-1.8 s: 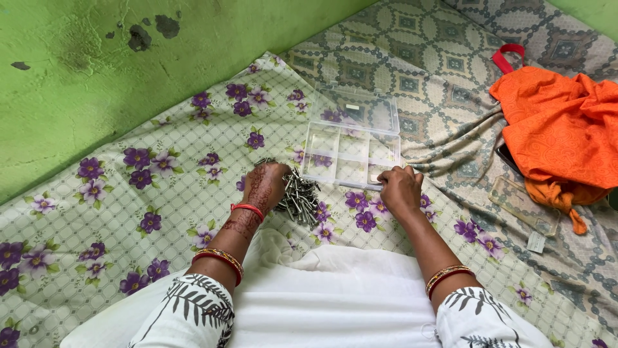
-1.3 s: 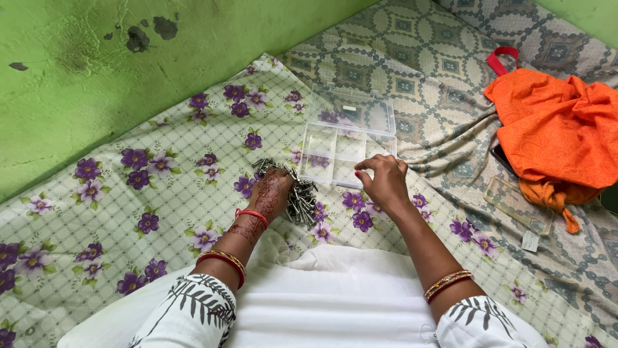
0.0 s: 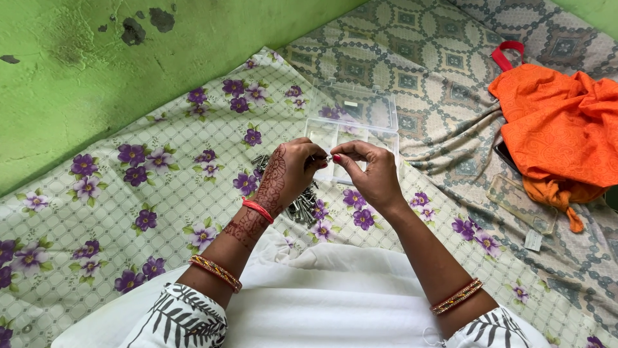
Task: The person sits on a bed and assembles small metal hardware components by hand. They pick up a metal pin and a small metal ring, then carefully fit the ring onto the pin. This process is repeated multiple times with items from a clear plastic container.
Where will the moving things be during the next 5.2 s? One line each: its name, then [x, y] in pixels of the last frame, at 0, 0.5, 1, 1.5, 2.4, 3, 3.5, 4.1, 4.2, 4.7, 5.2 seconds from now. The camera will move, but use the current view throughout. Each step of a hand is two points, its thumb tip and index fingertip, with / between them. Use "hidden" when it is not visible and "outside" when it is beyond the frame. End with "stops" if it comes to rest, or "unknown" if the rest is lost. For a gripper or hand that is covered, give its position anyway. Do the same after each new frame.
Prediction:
silver metal pin: [323, 159] [324, 156] [326, 157] [324, 155] [324, 154] [316, 152] [320, 153] [328, 153] [327, 153] [333, 152] [332, 150]
left hand: [326, 161]/[324, 157] [325, 157]/[320, 155] [329, 155]/[328, 151] [327, 156]/[327, 148] [328, 155]/[326, 148] [327, 156]/[327, 146] [327, 156]/[326, 146] [325, 151]/[325, 147] [321, 145]/[322, 149] [320, 148]/[323, 146] [320, 146]/[322, 143]

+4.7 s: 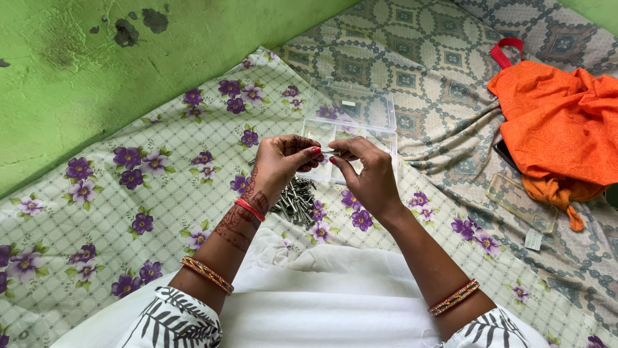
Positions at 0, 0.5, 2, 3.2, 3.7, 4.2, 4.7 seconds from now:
right hand: [331, 160]/[331, 147] [335, 154]/[331, 144] stops

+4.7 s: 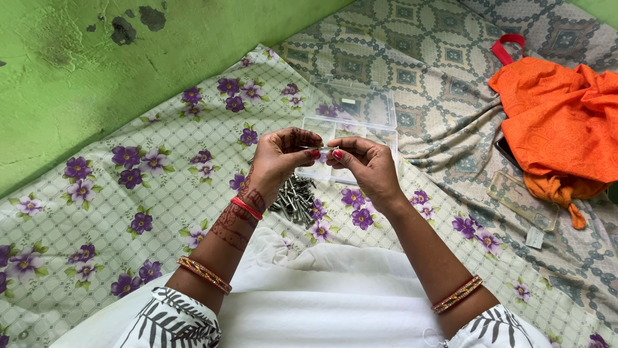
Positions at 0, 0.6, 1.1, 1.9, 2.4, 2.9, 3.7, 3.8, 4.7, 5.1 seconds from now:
right hand: [336, 152]/[331, 144] [334, 154]/[329, 145] [331, 159]/[329, 146] [330, 157]/[330, 143] [337, 149]/[329, 159] [333, 154]/[331, 148] [332, 154]/[328, 154] [334, 151]/[326, 158] [334, 149]/[328, 153] [331, 154]/[328, 151]

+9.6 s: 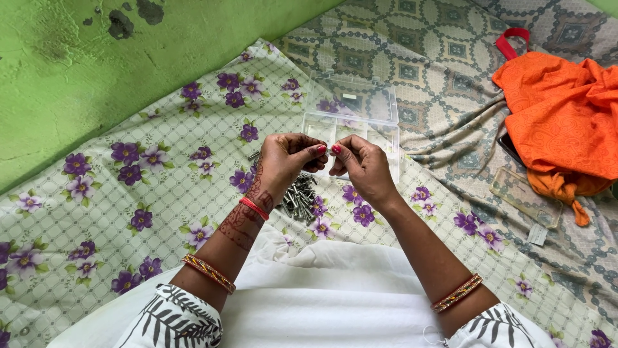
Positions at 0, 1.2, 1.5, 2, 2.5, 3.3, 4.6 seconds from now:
right hand: [336, 148]/[332, 153] [334, 152]/[330, 148] [337, 147]/[332, 150] [331, 154]/[332, 145] [340, 145]/[334, 159] [336, 148]/[332, 152] [337, 148]/[331, 168]

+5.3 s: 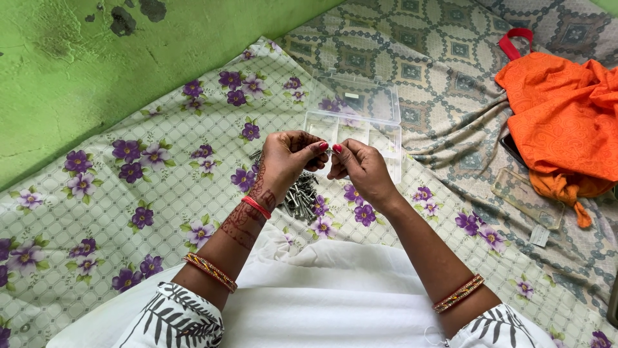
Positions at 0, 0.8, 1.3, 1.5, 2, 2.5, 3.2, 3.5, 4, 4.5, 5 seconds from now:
right hand: [339, 148]/[334, 162] [337, 148]/[331, 156] [332, 153]/[332, 148] [335, 149]/[332, 151] [342, 143]/[336, 165] [335, 150]/[332, 150] [333, 152]/[331, 148] [338, 149]/[331, 156] [333, 154]/[330, 151] [337, 149]/[332, 160] [336, 154]/[332, 146]

